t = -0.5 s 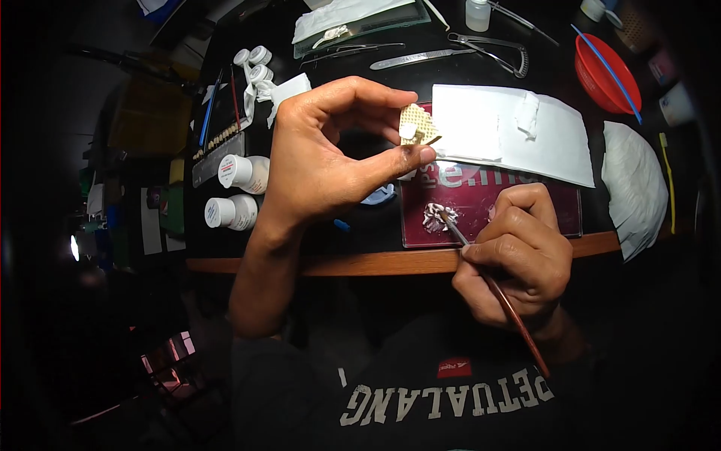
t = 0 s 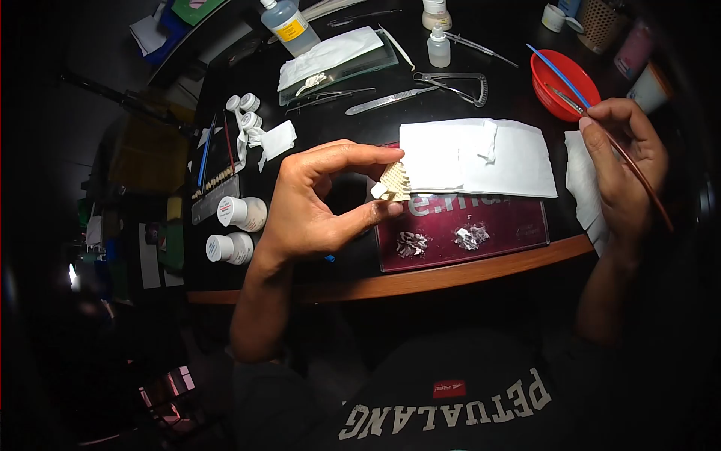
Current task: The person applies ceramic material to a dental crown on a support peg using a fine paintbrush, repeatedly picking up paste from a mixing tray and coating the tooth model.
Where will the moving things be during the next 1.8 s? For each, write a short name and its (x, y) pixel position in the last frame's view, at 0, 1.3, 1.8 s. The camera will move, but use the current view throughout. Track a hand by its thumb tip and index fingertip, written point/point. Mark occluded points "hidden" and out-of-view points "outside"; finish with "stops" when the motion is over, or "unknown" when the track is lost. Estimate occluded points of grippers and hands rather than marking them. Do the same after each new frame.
fine paintbrush with red-brown handle: (621, 152) (642, 184) (574, 245)
right hand: (586, 119)/(587, 113) (641, 183)/(640, 177) (566, 250)/(566, 228)

